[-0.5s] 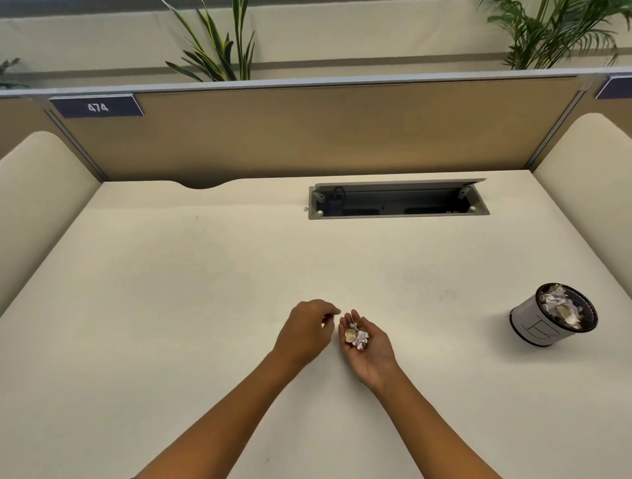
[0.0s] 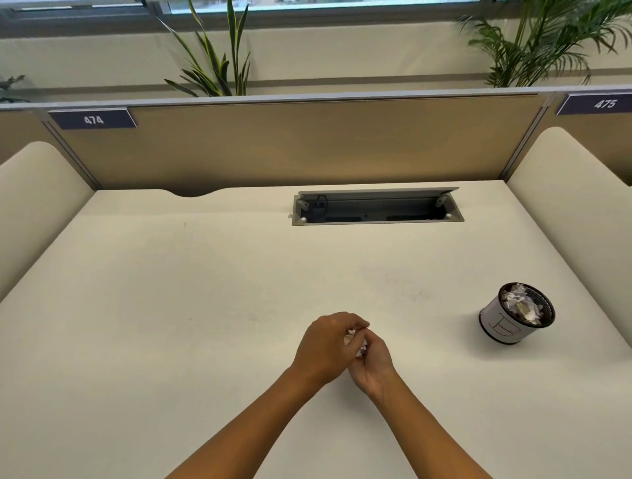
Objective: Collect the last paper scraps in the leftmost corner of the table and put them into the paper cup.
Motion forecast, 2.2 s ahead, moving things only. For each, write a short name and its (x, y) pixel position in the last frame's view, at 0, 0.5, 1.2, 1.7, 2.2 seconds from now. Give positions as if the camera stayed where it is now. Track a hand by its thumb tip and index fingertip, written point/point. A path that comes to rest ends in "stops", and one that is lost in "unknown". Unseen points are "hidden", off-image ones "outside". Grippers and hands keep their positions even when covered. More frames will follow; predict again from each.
bunch of crumpled paper scraps: (358, 345) (407, 346) (564, 295) (531, 306) hidden
left hand: (362, 329)/(366, 323) (364, 336)/(340, 307) (375, 369)/(342, 308) stops
right hand: (352, 329)/(345, 324) (409, 325)/(403, 322) (567, 278)/(558, 271) (544, 293)/(532, 279) (520, 303)/(510, 297)

